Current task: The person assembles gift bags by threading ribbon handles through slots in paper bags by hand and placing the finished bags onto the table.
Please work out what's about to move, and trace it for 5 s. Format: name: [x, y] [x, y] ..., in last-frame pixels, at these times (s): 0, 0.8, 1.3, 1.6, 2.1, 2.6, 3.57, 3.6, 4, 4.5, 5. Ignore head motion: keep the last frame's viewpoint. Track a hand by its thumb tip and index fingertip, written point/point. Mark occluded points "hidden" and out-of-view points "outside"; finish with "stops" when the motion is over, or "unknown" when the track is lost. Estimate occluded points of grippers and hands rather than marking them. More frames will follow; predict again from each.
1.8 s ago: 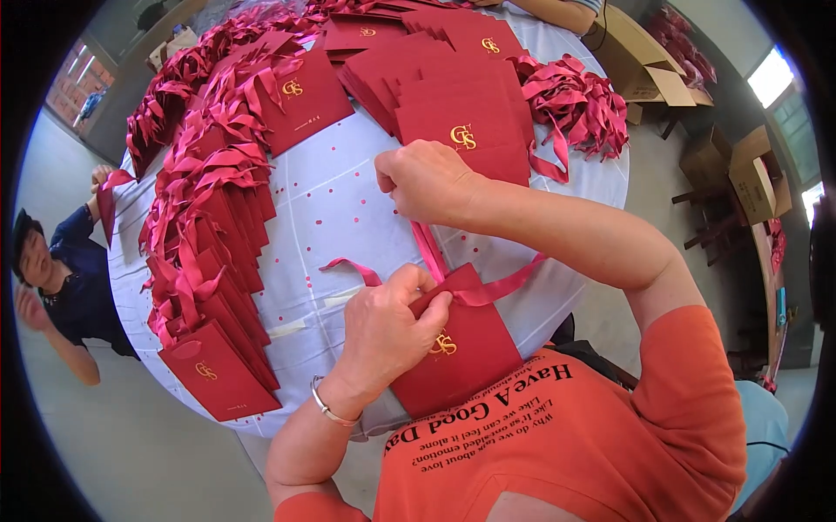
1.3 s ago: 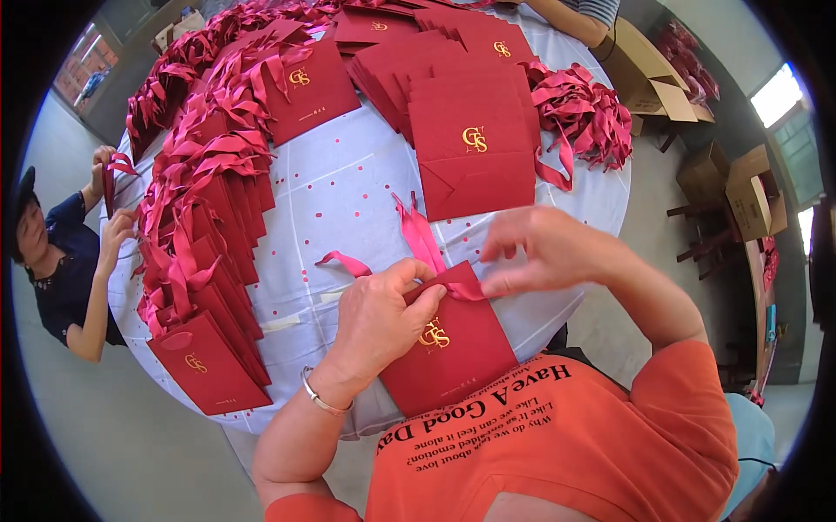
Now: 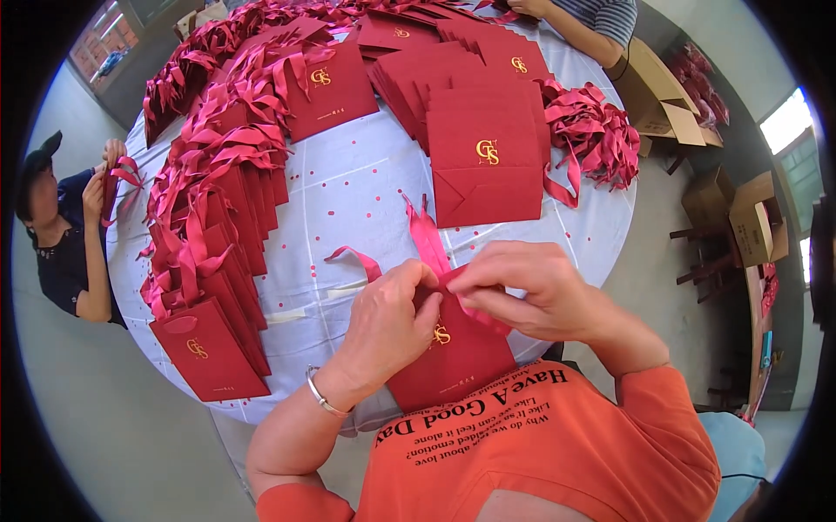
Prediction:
red paper gift bag with gold logo: [444, 339] [444, 343] [449, 339] [448, 339] [448, 342] [449, 361] [446, 339] [446, 339] [449, 341] [440, 337] [429, 332]
pink satin ribbon handle: [478, 308] [480, 308] [460, 292] [463, 298] [452, 287] [446, 276] [462, 353] [461, 353] [426, 347] [424, 301] [416, 288]
left hand: [437, 294]/[428, 283] [385, 311]/[395, 306] [395, 306]/[398, 313] [396, 305]/[399, 316] [399, 302]/[404, 310] [397, 301]/[404, 312] [388, 327]/[375, 319] [388, 328]/[374, 320] [387, 334]/[370, 325] [358, 297]/[346, 295] [391, 281]/[382, 287]
right hand: [473, 296]/[459, 290] [460, 291]/[448, 276] [438, 311]/[427, 301] [437, 308]/[439, 299] [427, 315]/[425, 311] [414, 314]/[413, 308] [395, 322]/[374, 317] [395, 325]/[373, 319] [366, 270]/[359, 242] [441, 237]/[454, 223] [455, 280]/[458, 276]

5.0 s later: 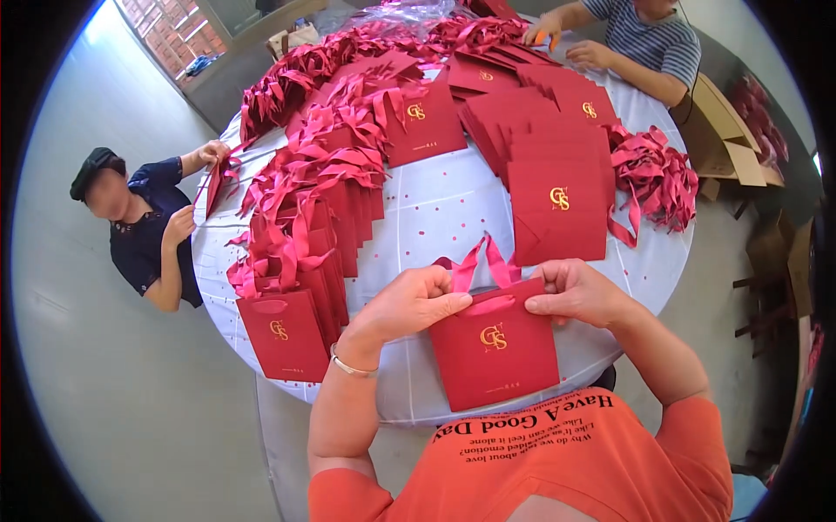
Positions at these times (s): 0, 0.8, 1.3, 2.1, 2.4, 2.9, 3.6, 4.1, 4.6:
red paper gift bag with gold logo: [494, 345] [419, 125] [421, 132] stops
pink satin ribbon handle: [489, 304] [411, 94] [411, 100] stops
red paper gift bag with gold logo: [558, 209] [558, 209] [558, 209] [544, 249] [506, 331] [516, 357] [501, 349] stops
pink satin ribbon handle: [626, 232] [626, 232] [626, 232] [626, 232] [626, 232] [626, 232] [625, 262] [586, 262] [596, 271]
left hand: [468, 297]/[459, 302] [411, 229]/[401, 217] [427, 244]/[423, 231] [421, 243]/[418, 224] [460, 283]/[464, 273] [504, 311]/[503, 293] [489, 301]/[473, 300] [486, 301]/[477, 299] [484, 297]/[493, 298]
right hand: [523, 302]/[525, 299] [443, 97]/[451, 98] [540, 154]/[537, 136] [561, 228]/[580, 205] [500, 292]/[512, 276] [536, 293]/[532, 270] [629, 228]/[624, 228] [578, 264]/[581, 229] [533, 283]/[532, 277]

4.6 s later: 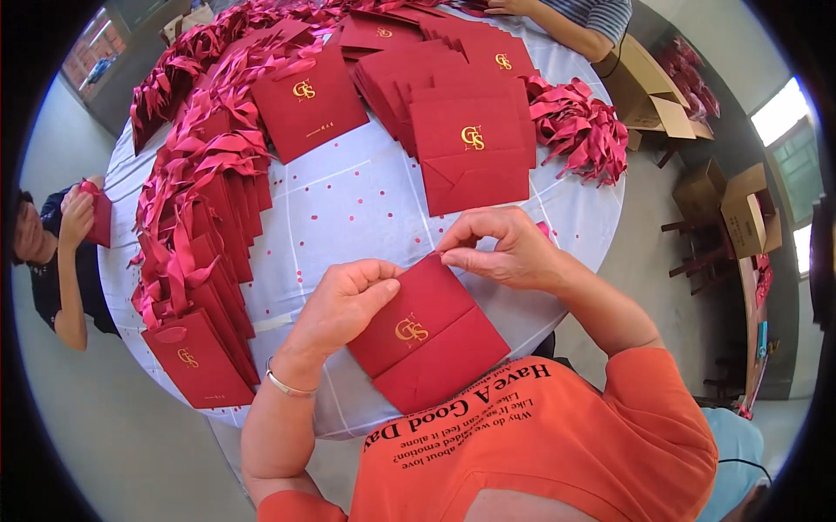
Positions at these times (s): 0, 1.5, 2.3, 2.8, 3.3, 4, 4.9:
pink satin ribbon handle: [522, 238] [525, 255] [493, 285] [503, 288] [492, 288] [471, 265] [442, 243]
left hand: [395, 282]/[405, 280] [403, 292]/[416, 286] [414, 297]/[399, 292] [411, 305]/[389, 297] [412, 300]/[395, 298] [407, 289]/[403, 273] [407, 285]/[401, 277]
right hand: [449, 259]/[447, 251] [447, 307]/[440, 296] [408, 272]/[400, 263] [407, 279]/[390, 280] [388, 257]/[379, 238] [489, 271]/[482, 253] [478, 171]/[448, 147]

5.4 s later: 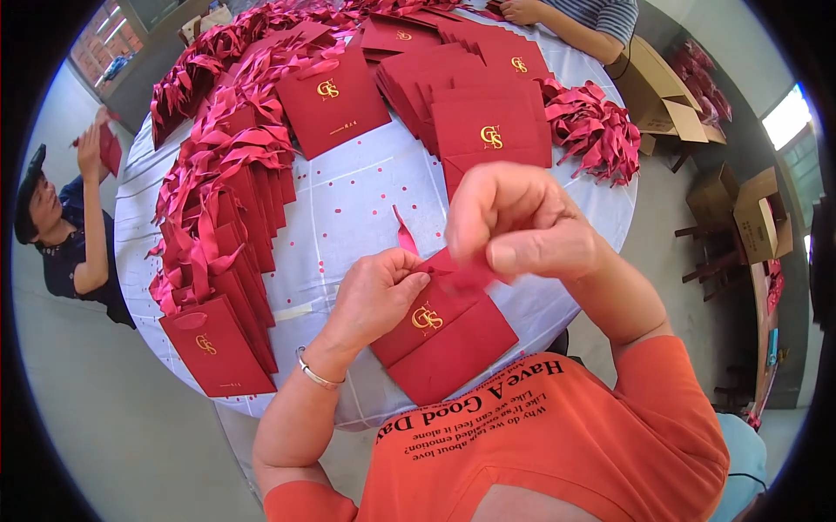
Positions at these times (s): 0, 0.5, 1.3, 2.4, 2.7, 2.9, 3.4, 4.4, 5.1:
red paper gift bag with gold logo: [439, 329] [440, 329] [444, 330] [445, 330] [446, 330] [450, 330] [450, 340] [462, 327] [457, 325]
pink satin ribbon handle: [468, 275] [454, 266] [463, 284] [470, 270] [471, 269] [480, 262] [479, 260] [476, 290] [438, 292]
left hand: [426, 276]/[420, 271] [405, 282]/[415, 257] [387, 298]/[394, 290] [394, 296]/[400, 305] [396, 295]/[403, 304] [400, 295]/[407, 302] [396, 298]/[407, 306] [400, 316]/[387, 303] [400, 315]/[408, 291]
right hand: [496, 263]/[459, 247] [445, 243]/[430, 223] [446, 266]/[442, 255] [436, 311]/[425, 305] [430, 310]/[425, 304] [427, 314]/[433, 310] [412, 308]/[413, 305] [411, 308]/[384, 292] [449, 241]/[458, 242]

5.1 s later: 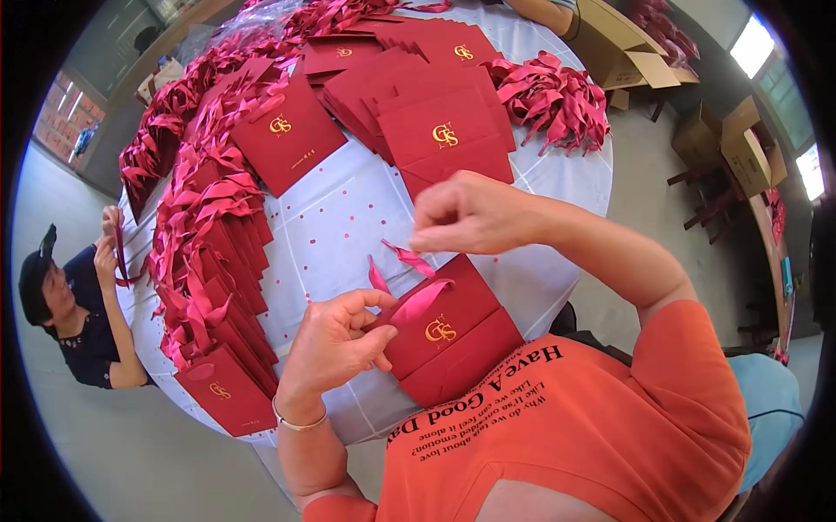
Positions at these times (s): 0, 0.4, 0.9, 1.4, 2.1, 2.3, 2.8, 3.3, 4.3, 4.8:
red paper gift bag with gold logo: [445, 330] [449, 335] [447, 336] [448, 335] [446, 333] [446, 334] [447, 336] [445, 331] [396, 348] [394, 346]
pink satin ribbon handle: [421, 301] [426, 316] [422, 309] [431, 286] [420, 303] [420, 308] [411, 312] [427, 292] [399, 302] [397, 300]
left hand: [388, 331]/[392, 306] [392, 330]/[401, 319] [392, 330]/[393, 322] [395, 327]/[393, 322] [388, 324]/[389, 319] [390, 330]/[387, 323] [390, 322]/[380, 319] [389, 319]/[395, 308] [359, 312]/[359, 293] [360, 301]/[361, 299]
right hand: [418, 252]/[429, 249] [457, 314]/[446, 297] [450, 312]/[439, 283] [453, 284]/[454, 283] [458, 289]/[442, 273] [452, 303]/[431, 279] [426, 311]/[422, 292] [450, 240]/[452, 231] [444, 279]/[442, 267] [385, 267]/[368, 261]

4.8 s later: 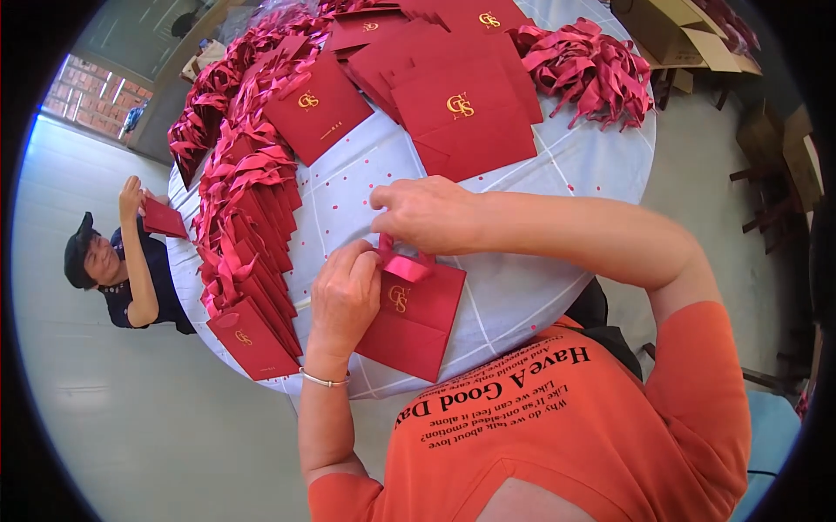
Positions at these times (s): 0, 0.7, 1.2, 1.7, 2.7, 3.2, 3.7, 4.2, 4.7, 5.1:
red paper gift bag with gold logo: [401, 312] [405, 314] [410, 316] [412, 315] [409, 316] [413, 325] [408, 316] [379, 328] stops
pink satin ribbon handle: [408, 268] [408, 280] [415, 283] [414, 281] [418, 272] [424, 285] [425, 286] [401, 310] stops
left hand: [373, 266]/[373, 264] [375, 271]/[373, 266] [385, 273]/[383, 264] [387, 273]/[384, 265] [390, 269]/[387, 264] [385, 273]/[388, 268] [454, 346]/[398, 290] [414, 373]/[381, 309] stops
right hand: [400, 235]/[386, 228] [440, 199]/[428, 197] [453, 261]/[448, 252] [467, 243]/[471, 230] [424, 190]/[403, 188] [493, 233]/[475, 216] [468, 278]/[457, 267] [447, 228]/[438, 221] [481, 249]/[464, 244] [479, 253]/[473, 243]

